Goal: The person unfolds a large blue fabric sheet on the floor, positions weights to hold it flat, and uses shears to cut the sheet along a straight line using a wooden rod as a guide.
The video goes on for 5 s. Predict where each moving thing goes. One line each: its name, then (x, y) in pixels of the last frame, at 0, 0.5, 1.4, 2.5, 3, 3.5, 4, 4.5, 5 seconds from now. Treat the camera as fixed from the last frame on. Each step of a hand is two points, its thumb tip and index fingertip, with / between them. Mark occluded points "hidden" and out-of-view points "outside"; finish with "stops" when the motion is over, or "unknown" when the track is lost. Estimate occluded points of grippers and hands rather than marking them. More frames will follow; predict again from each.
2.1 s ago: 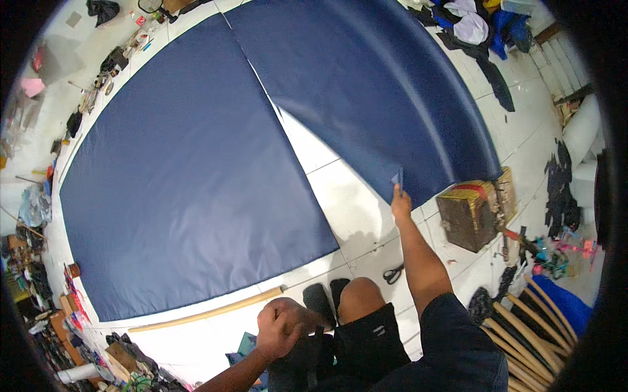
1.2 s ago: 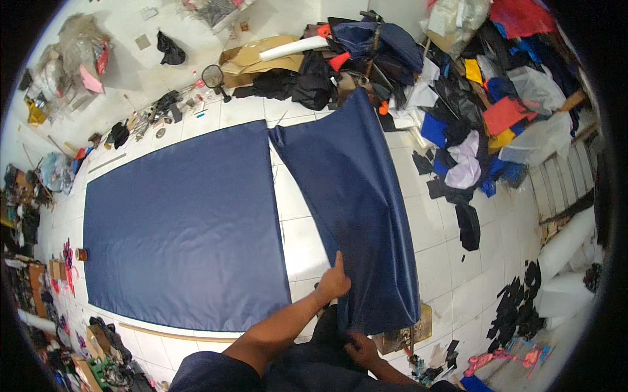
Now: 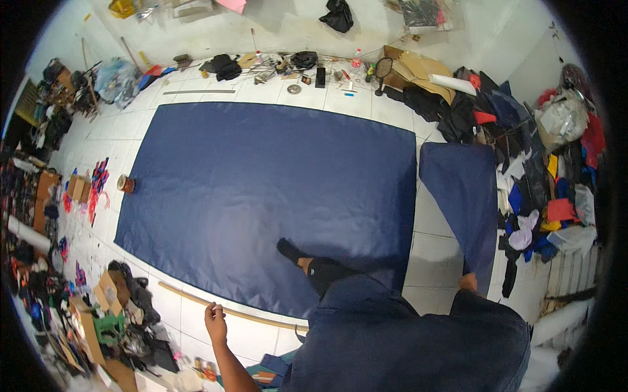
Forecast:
large navy blue fabric sheet with rolled end: (463, 201) (422, 200) (254, 154) (121, 124) (85, 156) (122, 179) (141, 193) (133, 185) (127, 174)
left hand: (219, 306)/(216, 304) (196, 323)/(200, 325) (108, 154)/(110, 154) (123, 115)/(126, 115) (98, 155)/(102, 157) (100, 161)/(103, 162) (149, 168)/(156, 172) (149, 168)/(150, 164) (129, 144)/(128, 145)
right hand: (462, 279)/(466, 278) (384, 267)/(390, 266) (205, 202)/(212, 205) (105, 166)/(106, 167) (86, 180)/(87, 181) (101, 199)/(102, 199) (125, 209)/(125, 209) (114, 219)/(114, 220) (121, 221)/(121, 224)

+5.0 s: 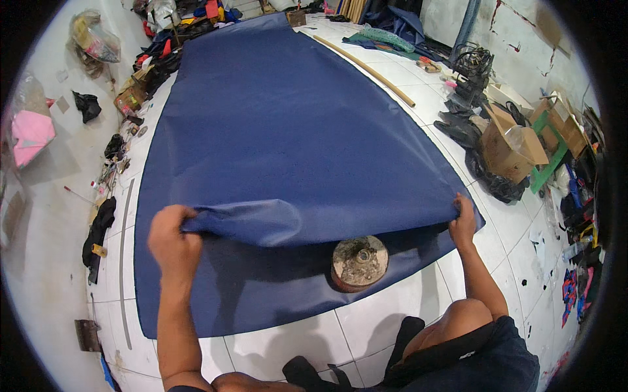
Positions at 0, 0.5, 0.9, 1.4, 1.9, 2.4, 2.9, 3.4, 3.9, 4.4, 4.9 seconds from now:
large navy blue fabric sheet with rolled end: (294, 132) (264, 148) (273, 140) (266, 172) (289, 151) (322, 135) (331, 144) (330, 146) (291, 137) (288, 136) (298, 167)
round rusty can weight: (359, 264) (359, 264) (359, 264) (359, 264) (359, 264) (359, 264) (359, 264) (359, 264) (359, 264) (364, 264) (361, 276)
left hand: (186, 227)/(188, 214) (190, 299)/(172, 298) (166, 283)/(164, 275) (197, 339)/(186, 333) (191, 334)/(184, 318) (188, 315)/(185, 304) (192, 330)/(188, 322) (207, 323)/(203, 308) (216, 305)/(211, 294) (234, 296)/(247, 296) (246, 285)/(256, 295)
right hand: (458, 216)/(458, 198) (448, 186)/(451, 184) (486, 156)/(486, 141) (495, 233)/(495, 224) (464, 240)/(469, 226) (476, 194)/(470, 198) (500, 217)/(503, 204) (504, 194)/(502, 196) (435, 226)/(443, 216) (381, 263)/(386, 243) (371, 287)/(368, 273)

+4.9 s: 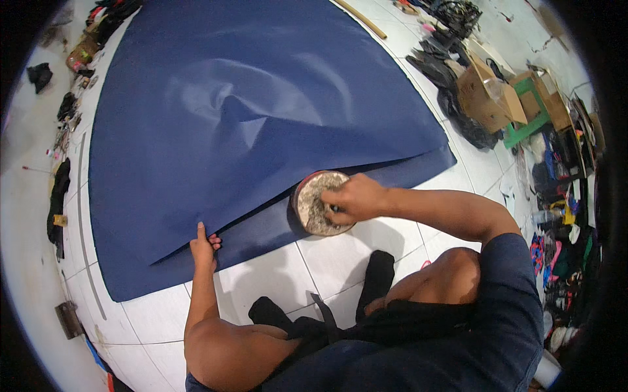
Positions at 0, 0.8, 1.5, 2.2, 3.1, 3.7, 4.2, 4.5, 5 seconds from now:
large navy blue fabric sheet with rolled end: (250, 88) (272, 90) (316, 89) (316, 92) (255, 137) (180, 148) (192, 131) (196, 74) (196, 74)
round rusty can weight: (322, 203) (344, 262) stops
left hand: (199, 222)/(211, 233) (198, 251)/(192, 267) (204, 260)/(204, 274) (206, 265)/(199, 266) (192, 263)/(196, 263) (122, 293)/(108, 301) (152, 268)/(139, 268) (246, 264)/(238, 247) (241, 266)/(233, 249)
right hand: (334, 215)/(330, 200) (335, 243)/(346, 232) (427, 158)/(440, 155) (430, 161)/(443, 157) (360, 213)/(358, 194) (366, 210)/(360, 189) (367, 212)/(365, 190) (360, 210)/(362, 193) (353, 282)/(343, 262)

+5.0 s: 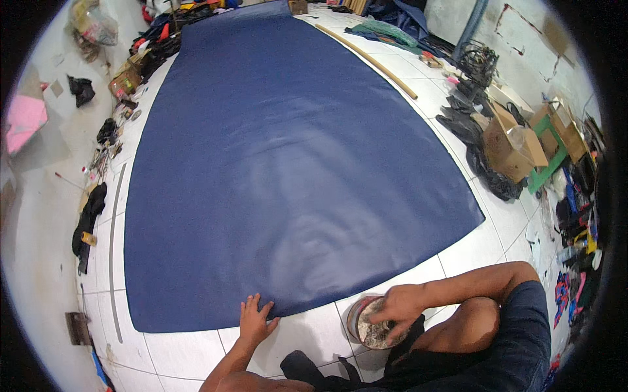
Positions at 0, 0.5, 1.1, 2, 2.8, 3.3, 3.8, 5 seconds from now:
round rusty can weight: (375, 321) (382, 284) (368, 244) hidden hidden hidden hidden (350, 166)
left hand: (278, 320)/(271, 303) (272, 319)/(265, 301) (287, 309)/(270, 291) (360, 118)/(353, 132) (397, 30)/(398, 39) outside (346, 4)/(345, 8) outside
right hand: (387, 338)/(380, 321) (382, 288)/(396, 276) (373, 266)/(369, 244) (550, 158)/(551, 170) (486, 48)/(488, 52) (451, 30)/(454, 33) (409, 8)/(410, 9) outside

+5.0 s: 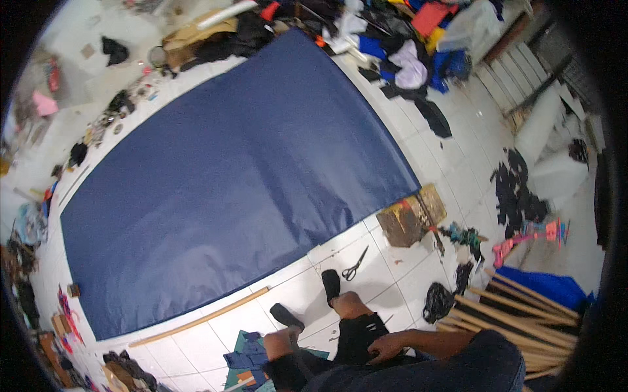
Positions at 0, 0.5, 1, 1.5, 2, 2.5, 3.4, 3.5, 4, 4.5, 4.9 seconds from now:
large navy blue fabric sheet with rolled end: (235, 186) (282, 205) (289, 201) (259, 211) (266, 233) (260, 236) (204, 249) stops
long tan rod: (201, 319) (201, 319) (201, 319) (201, 319) (201, 319) (201, 319) (201, 319) (201, 319) (203, 299) (195, 262) (182, 207)
left hand: (287, 370)/(280, 359) (254, 300)/(249, 293) (265, 286)/(264, 277) (246, 294)/(240, 284) (238, 292)/(228, 286) (236, 290)/(228, 286) (226, 289)/(212, 291) (219, 296)/(209, 300) (209, 298)/(210, 301) (215, 285)/(203, 290) (215, 284)/(203, 290)
right hand: (367, 366)/(377, 356) (358, 214)/(363, 221) (344, 205)/(345, 212) (329, 203)/(331, 204) (344, 221)/(350, 222) (348, 221)/(352, 224) (308, 258)/(303, 244) (315, 255)/(312, 239) (267, 275)/(257, 264) (251, 255)/(244, 247) (243, 235)/(243, 227)

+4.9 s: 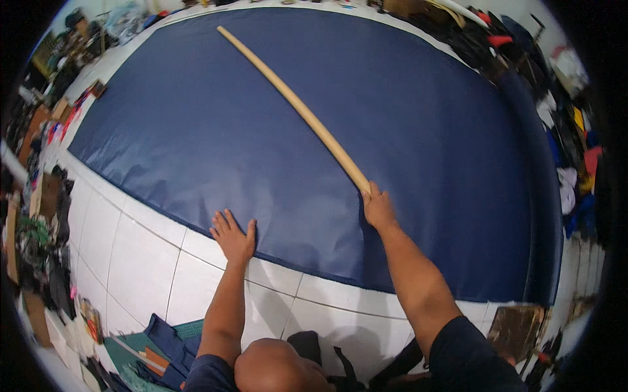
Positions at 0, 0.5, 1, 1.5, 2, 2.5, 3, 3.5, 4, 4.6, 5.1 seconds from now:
long tan rod: (296, 103) (450, 150) (392, 126) (169, 203) (153, 143) (198, 58) (139, 110) (109, 148) (213, 78) (442, 150) (459, 172)
left hand: (250, 223)/(223, 212) (247, 242)/(221, 230) (224, 239)/(211, 233) (168, 233)/(159, 236) (178, 233)/(166, 240) (182, 242)/(168, 247) (185, 243)/(169, 246) (184, 243)/(169, 249) (179, 240)/(166, 246) (163, 230)/(153, 240) (243, 236)/(233, 232)
right hand: (364, 194)/(371, 185) (455, 267)/(458, 266) (414, 252)/(426, 241) (275, 252)/(274, 229) (233, 183)/(232, 165) (228, 95)/(233, 83) (177, 141)/(177, 127) (154, 157)/(152, 147) (249, 139)/(256, 123) (444, 272)/(458, 259) (449, 253)/(460, 240)

